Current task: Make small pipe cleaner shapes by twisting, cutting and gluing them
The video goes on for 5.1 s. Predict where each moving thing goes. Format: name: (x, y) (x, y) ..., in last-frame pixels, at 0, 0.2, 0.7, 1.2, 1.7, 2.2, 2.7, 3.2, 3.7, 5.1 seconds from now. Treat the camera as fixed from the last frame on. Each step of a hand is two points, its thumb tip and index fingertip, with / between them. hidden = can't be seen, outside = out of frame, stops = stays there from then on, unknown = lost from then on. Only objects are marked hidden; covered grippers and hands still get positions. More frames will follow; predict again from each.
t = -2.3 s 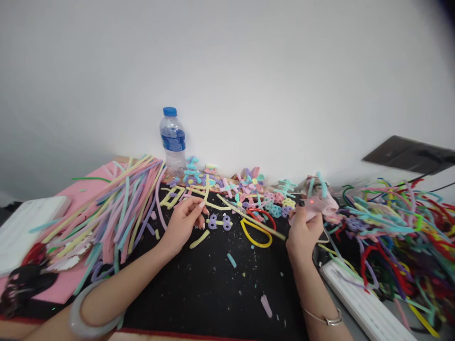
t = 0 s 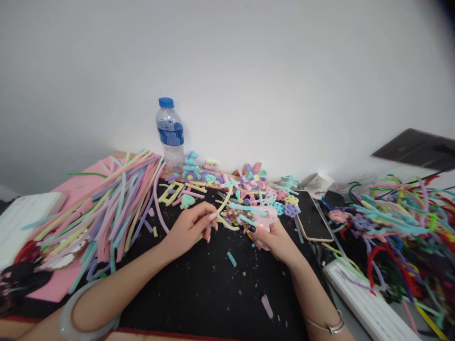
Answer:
pale yellow bent pipe cleaner: (219, 212) (219, 212) (218, 211) (216, 209) (214, 206) (213, 205) (211, 203) (210, 202) stops
left hand: (215, 213)/(217, 221) (215, 214)/(217, 221) (214, 212)/(216, 219) (213, 211)/(215, 218) (210, 208)/(212, 215) (208, 206)/(211, 212) (208, 205)/(211, 209) (206, 204)/(210, 206) stops
right hand: (250, 227)/(251, 228) (250, 226)/(251, 227) (250, 227)/(252, 230) (251, 226)/(252, 231) (251, 227)/(256, 234) (251, 227)/(259, 234) (253, 226)/(262, 235) (253, 226)/(260, 229) (255, 224)/(262, 230) (255, 221)/(266, 233)

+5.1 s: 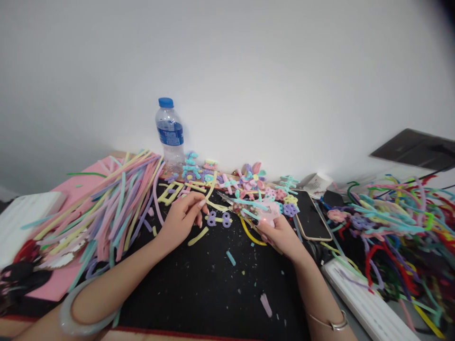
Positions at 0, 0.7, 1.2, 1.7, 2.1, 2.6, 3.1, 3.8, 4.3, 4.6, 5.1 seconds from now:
pale yellow bent pipe cleaner: (208, 199) (209, 199) (212, 203) (217, 211) (219, 212) (216, 208) (216, 208) (215, 206) (214, 205) stops
left hand: (205, 202)/(206, 206) (205, 201)/(207, 206) (208, 204)/(211, 209) (214, 212)/(215, 220) (213, 214)/(216, 222) (211, 210)/(214, 218) (210, 210)/(214, 218) (209, 209)/(212, 216) (207, 207)/(210, 214) stops
right hand: (255, 221)/(265, 233) (255, 222)/(265, 231) (252, 225)/(260, 232) (249, 227)/(255, 233) (248, 228)/(252, 230) (250, 228)/(257, 234) (250, 227)/(257, 232) (250, 227)/(259, 233) (252, 226)/(261, 233) stops

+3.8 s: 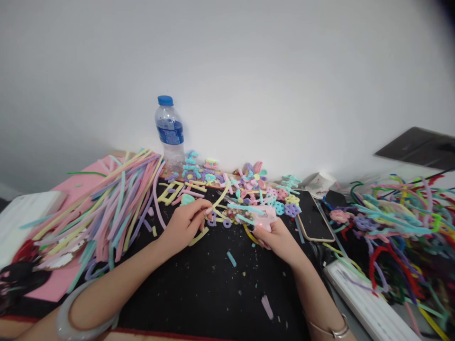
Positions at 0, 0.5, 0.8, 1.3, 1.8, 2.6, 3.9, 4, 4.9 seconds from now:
pale yellow bent pipe cleaner: (215, 207) (214, 205) (213, 205) (212, 203) (212, 203) (211, 203) (210, 201) (210, 202) (228, 228)
pink hot glue gun: (260, 214) (261, 213) (262, 213) (263, 212) (265, 211) (265, 211) (271, 196) (271, 196) (271, 202)
left hand: (209, 209)/(212, 216) (207, 207)/(210, 214) (206, 207)/(210, 213) (206, 206)/(210, 212) (206, 205)/(209, 211) (206, 205)/(209, 211) (207, 203)/(209, 208) (208, 204)/(209, 210) (222, 226)/(222, 233)
right hand: (251, 227)/(260, 234) (253, 226)/(262, 234) (254, 226)/(263, 234) (256, 225)/(264, 233) (257, 223)/(267, 234) (257, 222)/(268, 234) (272, 208)/(275, 194) (274, 208)/(277, 192) (231, 230)/(228, 216)

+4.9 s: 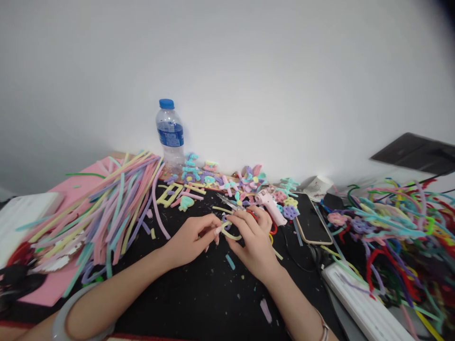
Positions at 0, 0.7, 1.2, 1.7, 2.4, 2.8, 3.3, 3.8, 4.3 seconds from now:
left hand: (221, 228)/(221, 235) (218, 228)/(221, 235) (219, 225)/(220, 232) (219, 226)/(220, 232) (218, 225)/(220, 230) (218, 230)/(220, 221) (217, 235)/(222, 228) (217, 235)/(219, 233) (218, 235)/(217, 237)
right hand: (230, 233)/(227, 218) (234, 228)/(235, 221) (237, 226)/(236, 217) (237, 227)/(237, 221) (236, 228)/(236, 224) (237, 228)/(236, 225) (233, 234)/(232, 231) (233, 235)/(231, 233) (233, 235)/(230, 234)

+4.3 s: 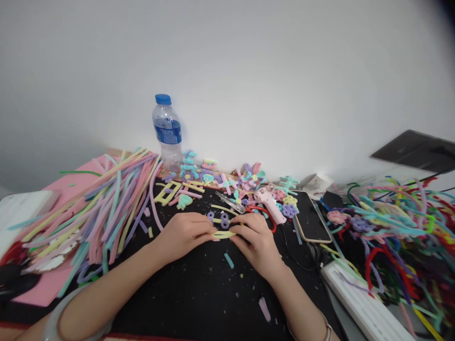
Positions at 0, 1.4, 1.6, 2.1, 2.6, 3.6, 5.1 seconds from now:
right hand: (232, 234)/(229, 233) (235, 231)/(233, 216) (238, 229)/(240, 211) (239, 224)/(238, 220) (238, 223)/(238, 227) (237, 222)/(242, 235) (239, 222)/(243, 236)

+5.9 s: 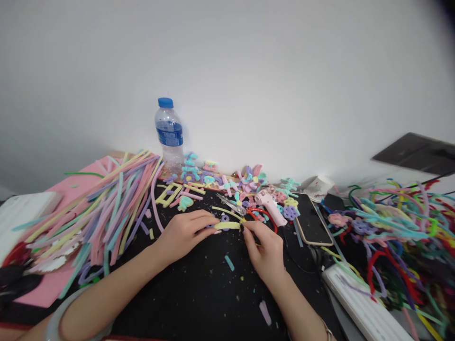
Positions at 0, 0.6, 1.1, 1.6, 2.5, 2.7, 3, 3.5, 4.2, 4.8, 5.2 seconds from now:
pale yellow bent pipe cleaner: (227, 225) (229, 228) (230, 227) (225, 230) (225, 229) (226, 230) (227, 227) (227, 228) (230, 230) (237, 235) (240, 227)
left hand: (215, 228)/(221, 224) (214, 229)/(219, 232) (214, 229)/(219, 231) (216, 230)/(223, 225) (217, 232)/(222, 228) (217, 231)/(221, 229) (216, 229)/(221, 226) (215, 229)/(218, 232) (219, 234)/(220, 237) (224, 239)/(223, 243) (202, 235)/(198, 231)
right hand: (246, 230)/(239, 231) (244, 225)/(240, 237) (244, 222)/(242, 235) (236, 231)/(235, 246) (239, 230)/(236, 243) (237, 230)/(233, 241) (240, 227)/(238, 239) (241, 225)/(234, 225) (245, 223)/(237, 230) (229, 238)/(227, 233) (239, 226)/(234, 225)

